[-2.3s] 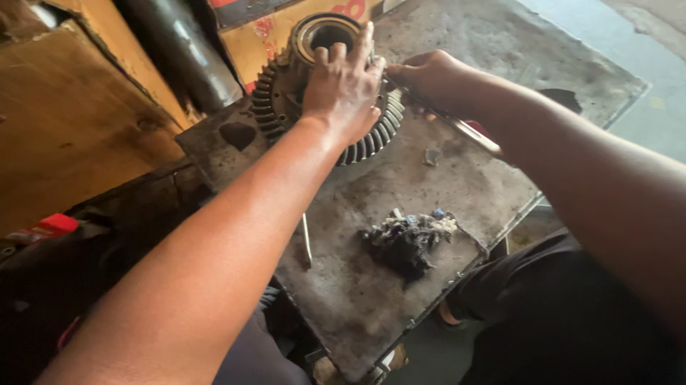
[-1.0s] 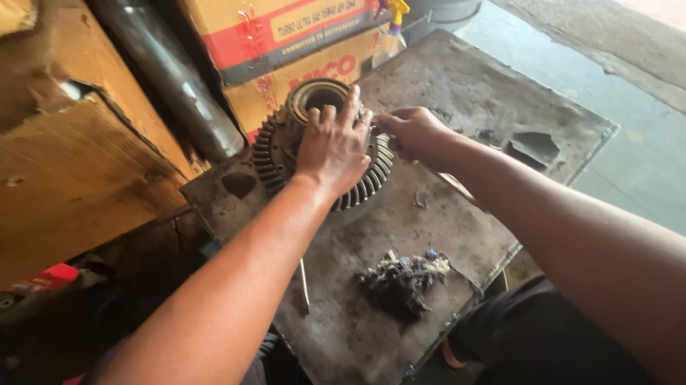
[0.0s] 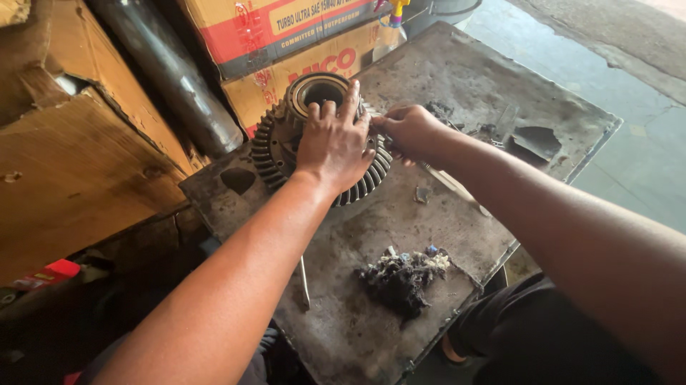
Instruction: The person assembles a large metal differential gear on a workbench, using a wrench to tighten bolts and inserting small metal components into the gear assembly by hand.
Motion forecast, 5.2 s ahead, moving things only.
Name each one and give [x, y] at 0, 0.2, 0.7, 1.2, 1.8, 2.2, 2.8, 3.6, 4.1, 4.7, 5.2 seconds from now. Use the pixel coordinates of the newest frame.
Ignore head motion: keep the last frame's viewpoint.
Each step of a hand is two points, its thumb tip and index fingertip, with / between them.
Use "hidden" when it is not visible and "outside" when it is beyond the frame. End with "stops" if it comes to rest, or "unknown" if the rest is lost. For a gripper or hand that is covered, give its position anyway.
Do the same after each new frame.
long silver ring wrench: [427, 166] [423, 174] [439, 137] [438, 134] [438, 129] [389, 187] [432, 150] [430, 186] [414, 196] [433, 174] [435, 159]
left hand: [369, 153]/[363, 109] [367, 157]/[354, 123] [366, 159]/[355, 113] [367, 160]/[358, 109] [367, 159]/[362, 108] [360, 153]/[361, 108] [366, 161]/[364, 107] [359, 138]/[367, 94] [362, 141]/[341, 66] [361, 139]/[321, 75] [360, 138]/[320, 77]
right hand: [371, 120]/[373, 133] [373, 123]/[376, 138] [373, 117]/[375, 125] [383, 123]/[383, 127] [389, 120]/[390, 126] [374, 126]/[370, 142] [391, 123]/[393, 125] [383, 145]/[382, 163] [373, 151]/[368, 170] [377, 140]/[380, 162] [379, 139]/[377, 155]

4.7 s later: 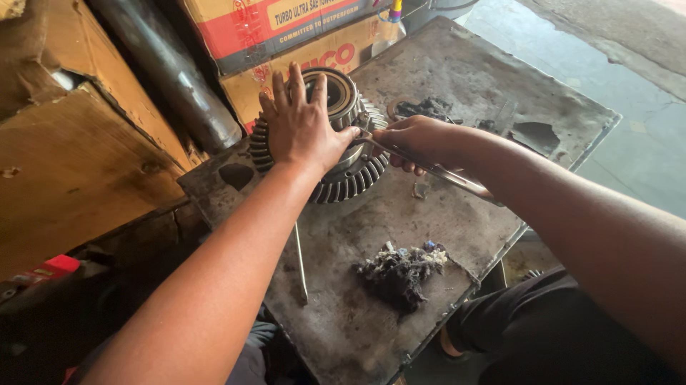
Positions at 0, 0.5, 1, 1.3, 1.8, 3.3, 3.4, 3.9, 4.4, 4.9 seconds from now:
long silver ring wrench: [431, 168] [433, 154] [434, 134] [389, 204] [440, 138] [429, 161] [444, 157] [463, 156] [460, 159] [459, 160]
left hand: [358, 133]/[318, 70] [358, 133]/[317, 71] [361, 130]/[318, 69] [364, 136]/[318, 70] [365, 135]/[318, 70] [359, 134]/[347, 75] [366, 142]/[372, 112] [359, 140]/[352, 129] [360, 140]/[354, 129] [362, 135]/[353, 115]
right hand: [375, 134]/[378, 157] [377, 133]/[375, 150] [374, 127]/[391, 141] [372, 149]/[364, 165] [383, 131]/[399, 145] [375, 149]/[373, 162] [394, 139]/[393, 149] [414, 123]/[418, 139] [411, 127]/[413, 141] [411, 129]/[414, 146]

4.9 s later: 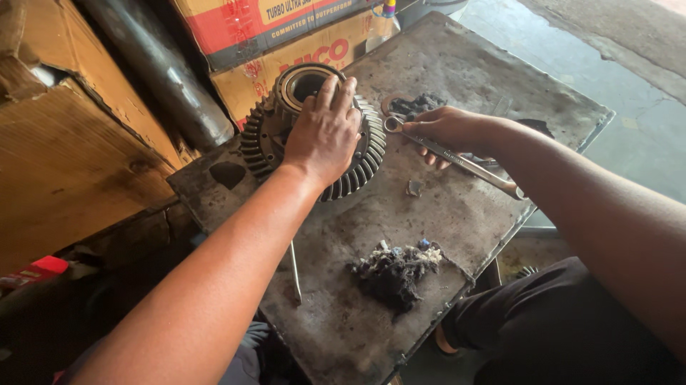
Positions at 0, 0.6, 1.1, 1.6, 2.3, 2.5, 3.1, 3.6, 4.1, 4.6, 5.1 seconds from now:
long silver ring wrench: [456, 159] [426, 180] [387, 201] [431, 125] [360, 212] [377, 206] [428, 127] [405, 186] [334, 203] [426, 169] [433, 127]
left hand: [357, 134]/[348, 113] [353, 140]/[350, 120] [352, 135]/[351, 126] [354, 132]/[349, 124] [353, 127]/[350, 125] [347, 121]/[347, 128] [355, 126]/[351, 123] [356, 126]/[350, 125] [355, 126]/[351, 125] [349, 123]/[349, 125] [355, 127]/[352, 122]
right hand: [407, 128]/[410, 145] [378, 129]/[379, 149] [363, 138]/[355, 152] [366, 126]/[379, 131] [353, 150]/[345, 163] [358, 143]/[349, 159] [376, 128]/[393, 135] [374, 148]/[373, 162] [351, 155]/[335, 161] [372, 142]/[371, 157] [375, 129]/[399, 140]

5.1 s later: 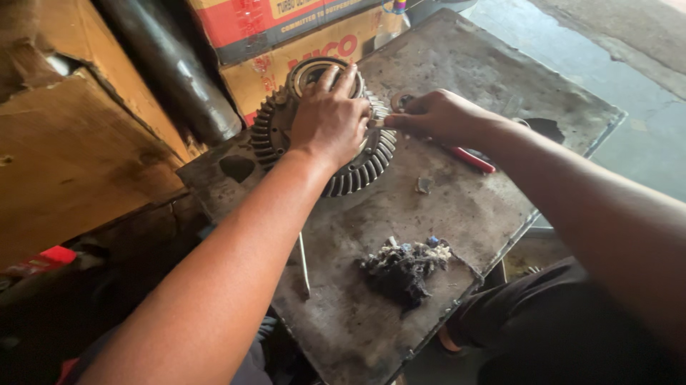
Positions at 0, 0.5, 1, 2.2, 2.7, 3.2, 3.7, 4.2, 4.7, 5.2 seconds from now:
long silver ring wrench: [445, 124] [346, 199] [365, 207] [425, 189] [367, 210] [418, 179] [437, 120] [388, 203] [451, 136] [467, 155]
left hand: [365, 122]/[363, 118] [366, 120]/[362, 117] [361, 117]/[361, 121] [356, 125]/[362, 91] [365, 130]/[341, 67] [360, 120]/[334, 64] [364, 126]/[336, 67] [366, 126]/[333, 67] [365, 127]/[335, 65] [366, 133]/[360, 124]
right hand: [386, 125]/[409, 137] [359, 154]/[349, 167] [361, 151]/[353, 170] [385, 137]/[382, 167] [360, 148]/[348, 166] [373, 130]/[362, 147] [384, 121]/[400, 122] [374, 142]/[361, 157] [408, 121]/[416, 128] [428, 127]/[433, 140]

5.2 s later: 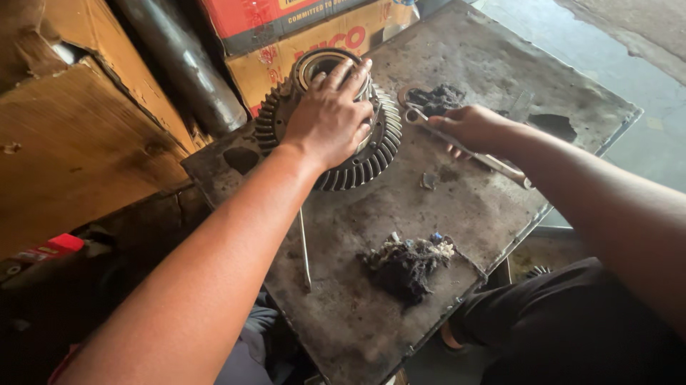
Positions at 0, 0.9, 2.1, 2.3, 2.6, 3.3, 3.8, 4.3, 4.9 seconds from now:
long silver ring wrench: [472, 151] [451, 163] stops
left hand: [369, 128]/[362, 118] [338, 112]/[348, 121] [371, 122]/[366, 96] [369, 118]/[367, 96] [366, 123]/[358, 108] [371, 122]/[360, 102] [367, 121]/[366, 92] [375, 127]/[362, 101] [373, 113]/[371, 83]
right hand: [432, 122]/[437, 136] [372, 106]/[376, 88] [377, 105]/[379, 95] [377, 104]/[384, 99] [376, 106]/[379, 99] [376, 106]/[381, 101] [374, 106]/[376, 95] [374, 106]/[383, 104] [371, 104]/[388, 102]

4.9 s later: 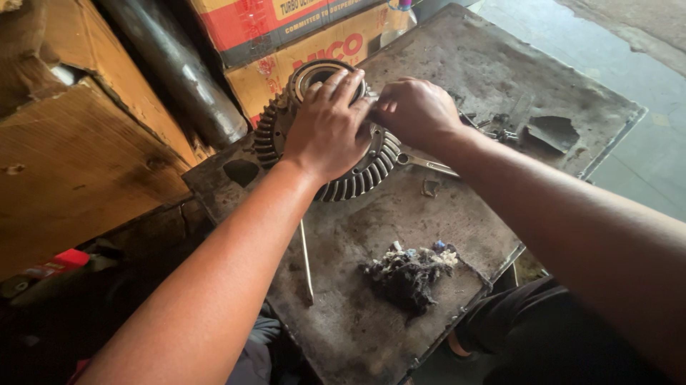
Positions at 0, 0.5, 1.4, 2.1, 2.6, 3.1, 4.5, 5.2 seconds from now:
long silver ring wrench: [449, 170] [450, 169] [445, 140] [439, 157] [431, 158] [426, 162] [436, 140] [449, 107]
left hand: [369, 123]/[366, 93] [363, 111]/[363, 115] [368, 122]/[364, 98] [374, 110]/[370, 105] [366, 122]/[351, 129] [375, 129]/[371, 103] [374, 118]/[369, 102] [378, 121]/[371, 111]
right hand: [367, 114]/[384, 111] [408, 165]/[417, 158] [393, 104]/[392, 112] [378, 108]/[384, 124] [382, 109]/[383, 124] [383, 103]/[381, 105] [379, 109]/[372, 108] [401, 103]/[418, 113]

